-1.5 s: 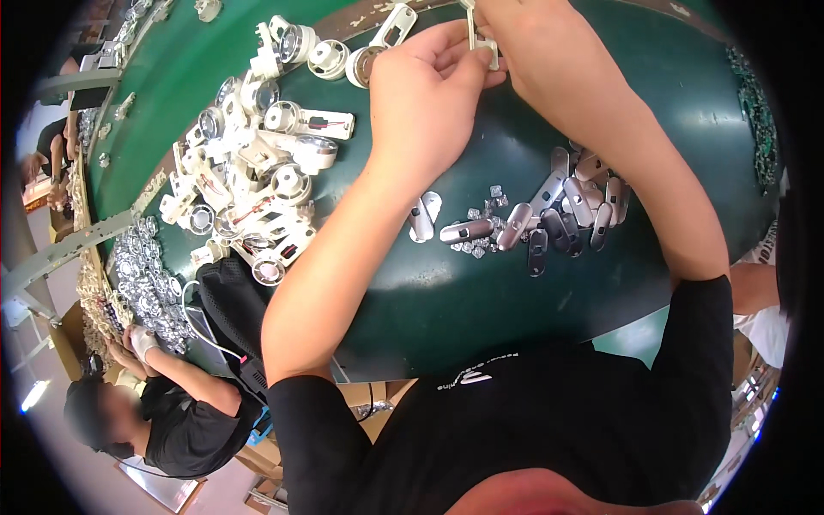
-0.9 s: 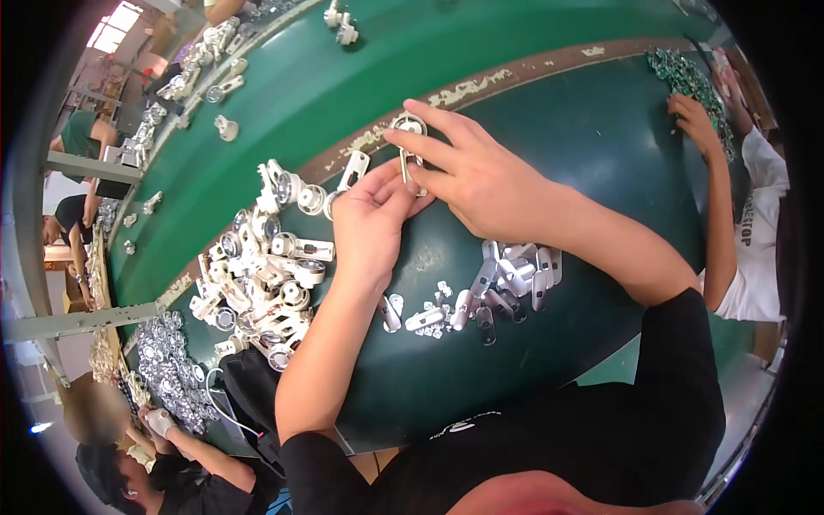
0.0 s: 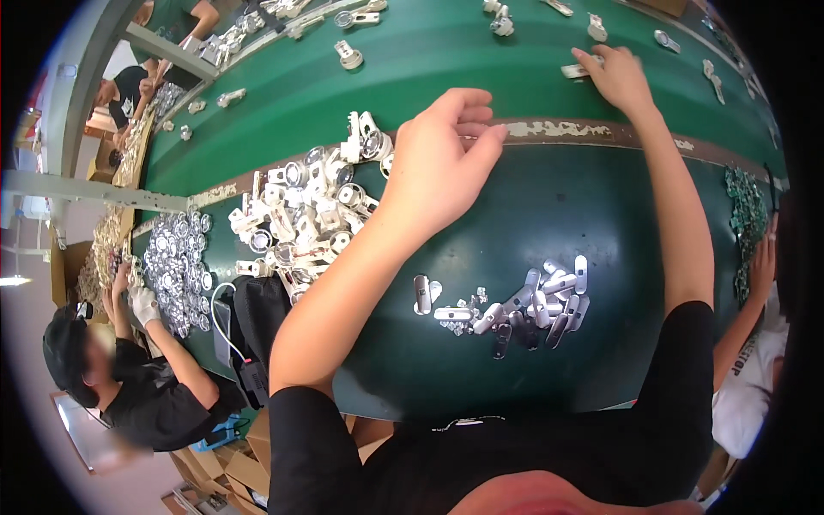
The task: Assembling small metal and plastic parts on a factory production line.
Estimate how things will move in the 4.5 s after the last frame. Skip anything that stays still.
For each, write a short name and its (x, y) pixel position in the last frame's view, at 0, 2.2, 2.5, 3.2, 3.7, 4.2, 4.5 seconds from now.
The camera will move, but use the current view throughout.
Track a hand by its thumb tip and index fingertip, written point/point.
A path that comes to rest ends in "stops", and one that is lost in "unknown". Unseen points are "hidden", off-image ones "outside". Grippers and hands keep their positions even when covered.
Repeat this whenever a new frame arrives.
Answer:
silver oval cover plate: (422, 294) (422, 294) (422, 290) (456, 282) (453, 234) (446, 173) (439, 126)
small silver square button: hidden hidden hidden hidden (421, 278) (405, 287) hidden
left hand: (498, 132)/(481, 101) (421, 269)/(417, 255) (425, 303)/(417, 267) (453, 291)/(446, 283) (487, 189)/(466, 190) (440, 115)/(419, 120) (454, 149)/(433, 153)
right hand: (577, 52)/(597, 47) (470, 189)/(477, 177) (441, 289)/(444, 270) (485, 289)/(479, 287) (548, 240)/(534, 231) (439, 273)/(438, 264) (445, 272)/(449, 266)

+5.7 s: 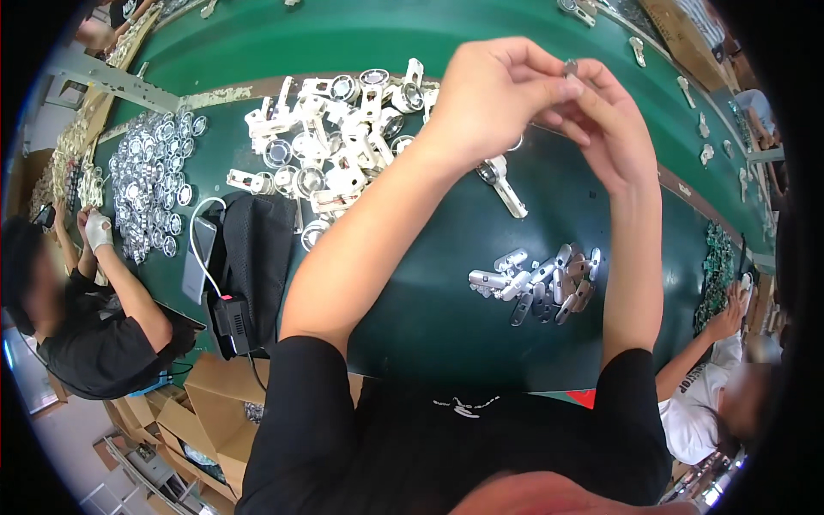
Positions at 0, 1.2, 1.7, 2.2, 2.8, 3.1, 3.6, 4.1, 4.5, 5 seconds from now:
white plastic fan housing: (502, 185) (502, 185) (502, 185) (502, 185) (502, 185) (502, 185) (589, 220) (599, 270) (567, 266) (554, 272)
white plastic fan housing: hidden (646, 142) (589, 133) (578, 133) (582, 107) hidden hidden hidden hidden (660, 116)
silver oval cover plate: (570, 70) (567, 104) (566, 132) hidden hidden hidden hidden hidden hidden hidden
silver oval cover plate: hidden hidden hidden hidden hidden hidden hidden hidden (525, 252) (549, 223)
left hand: (572, 86)/(568, 78) (568, 92)/(576, 95) (574, 107)/(586, 131) (584, 139)/(578, 141) (550, 114)/(541, 104) (539, 153)/(530, 112) (568, 179)/(581, 152) (506, 265)/(511, 249) (519, 255)/(519, 239) (508, 268)/(527, 257)
right hand: (579, 81)/(575, 76) (674, 110)/(652, 95) (593, 78)/(585, 89) (576, 84)/(566, 95) (569, 88)/(579, 74) (604, 68)/(595, 81) (582, 169)/(561, 159) (580, 260)/(578, 251) (553, 263)/(554, 252) (551, 267)/(554, 265)

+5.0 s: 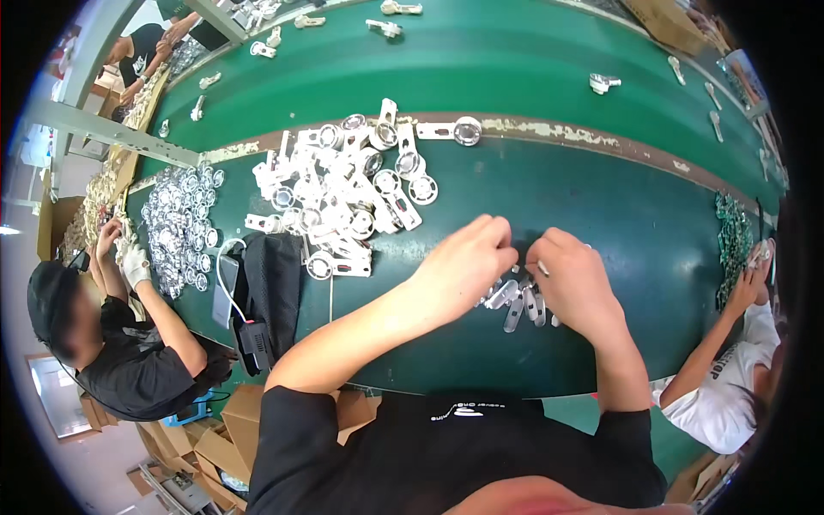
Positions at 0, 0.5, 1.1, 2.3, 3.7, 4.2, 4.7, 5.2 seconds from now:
white plastic fan housing: (543, 268) (578, 184) (557, 179) (581, 150) (552, 177) (548, 177) (550, 170) (534, 159)
silver oval cover plate: (526, 220) (543, 186) (526, 183) (533, 174) hidden hidden hidden hidden
left hand: (493, 270)/(512, 257) (528, 173)/(530, 165) (527, 169)/(527, 150) (534, 176)/(533, 154) (543, 172)/(557, 179) (553, 189)/(550, 182) (553, 188)/(553, 178) (540, 195)/(530, 194)
right hand: (539, 264)/(542, 262) (555, 187)/(556, 183) (542, 178)/(547, 173) (577, 143)/(556, 117) (549, 157)/(537, 138) (545, 164)/(531, 141) (545, 163)/(532, 138) (532, 156)/(523, 130)

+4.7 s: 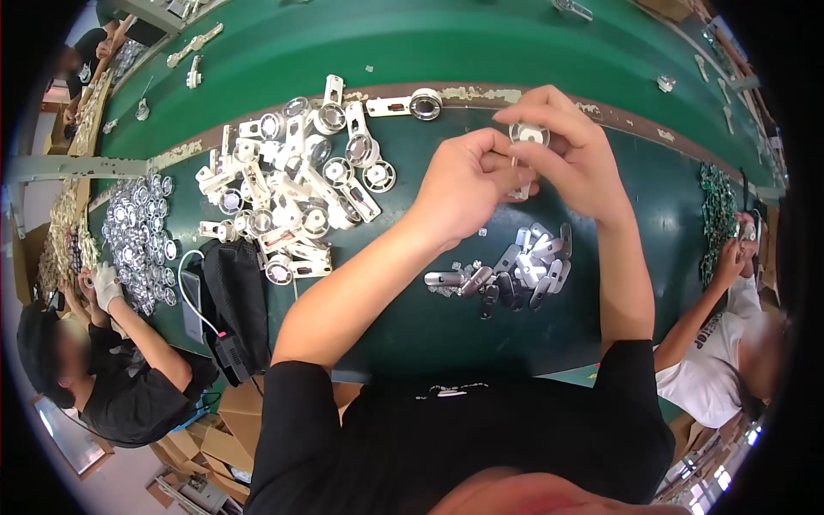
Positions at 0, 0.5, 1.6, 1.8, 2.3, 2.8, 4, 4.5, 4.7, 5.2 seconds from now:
white plastic fan housing: (525, 154) (508, 141) hidden hidden hidden hidden hidden hidden hidden hidden
white plastic fan housing: (404, 104) (404, 104) (604, 200) (561, 253) (530, 256) (573, 238) (508, 280) (540, 249) (548, 235) (528, 163)
silver oval cover plate: hidden hidden hidden hidden (501, 259) (520, 239) hidden (445, 214) (460, 204) (497, 176)
left hand: (529, 171)/(528, 160) (514, 179)/(502, 176) (484, 216)/(486, 192) (477, 234)/(479, 214) (480, 237)/(486, 217) (502, 225)/(500, 211) (467, 275)/(459, 254) (446, 216)/(450, 197) (459, 205)/(464, 187) (498, 172)/(509, 159)
right hand: (519, 147)/(504, 120) (505, 139)/(494, 111) (587, 165)/(575, 152) (542, 251)/(540, 240) (521, 258)/(527, 250) (551, 215)/(557, 219) (480, 291)/(487, 272) (558, 216)/(543, 225) (559, 214)/(554, 196) (525, 120)/(512, 120)

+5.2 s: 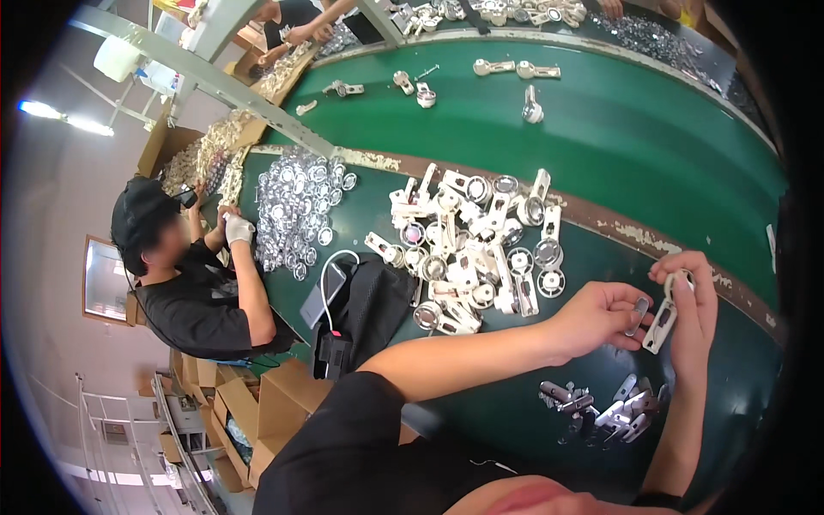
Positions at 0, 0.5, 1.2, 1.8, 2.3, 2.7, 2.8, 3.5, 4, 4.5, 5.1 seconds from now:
white plastic fan housing: (666, 315) (639, 289) (652, 280) (633, 275) (634, 303) (620, 332) (618, 336) (713, 197) (721, 206) stops
white plastic fan housing: (425, 94) (425, 94) (425, 94) (425, 94) (425, 94) (425, 94) (425, 94) (425, 94) (425, 94) (425, 94) (523, 98)
silver oval cover plate: (636, 315) (634, 305) (629, 290) hidden hidden hidden hidden hidden hidden hidden hidden
left hand: (638, 312)/(650, 304) (631, 303)/(645, 297) (624, 289)/(641, 290) (620, 276)/(639, 285) (628, 331)/(641, 308) (611, 341)/(628, 315) (608, 345)/(627, 317) (630, 333)/(634, 285) (643, 330)/(646, 291) (651, 327)/(654, 315) (658, 316)/(667, 308)
right hand: (678, 277)/(669, 272) (636, 259)/(632, 259) (650, 245)/(642, 247) (632, 260)/(629, 254) (614, 308)/(624, 283) (605, 325)/(614, 308) (602, 329)/(610, 312) (708, 188)/(726, 172) (572, 99)/(619, 77) (551, 77)/(591, 73) (548, 105)/(551, 89)

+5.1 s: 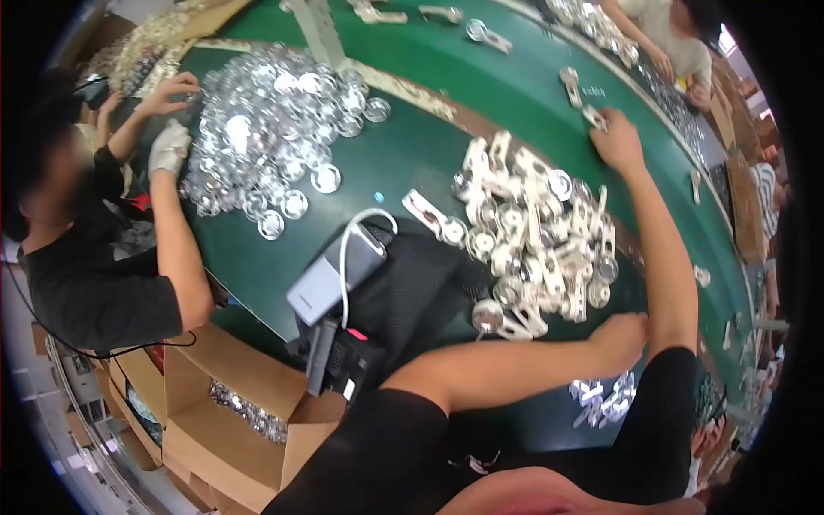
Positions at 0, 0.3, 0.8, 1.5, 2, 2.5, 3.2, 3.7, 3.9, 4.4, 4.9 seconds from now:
white plastic fan housing: (596, 120) (568, 135) (532, 191) (532, 191) (532, 191) hidden hidden hidden hidden hidden hidden
white plastic fan housing: (488, 36) (488, 36) (488, 36) (488, 36) (573, 81) hidden hidden hidden (655, 359) (655, 359) (646, 362)
silver oval cover plate: hidden hidden hidden hidden hidden hidden hidden hidden hidden (645, 328) (657, 301)
left hand: (644, 334)/(647, 328) (638, 345)/(643, 339) (642, 349)/(646, 335) (639, 361)/(648, 345) (641, 354)/(647, 343) (636, 336)/(640, 331) (621, 375)/(625, 373) (639, 333)/(637, 329) (632, 318)/(632, 314) (637, 334)/(639, 329) (651, 307)/(654, 301)
right hand: (596, 129)/(599, 116) (574, 154)/(566, 128) (558, 154)/(538, 123) (533, 50)/(539, 41) (561, 96)/(554, 76) (727, 297)/(716, 280) (624, 401)/(628, 388) (598, 425)/(601, 415) (595, 391)/(600, 379) (588, 388)/(595, 384) (667, 333)/(659, 321)

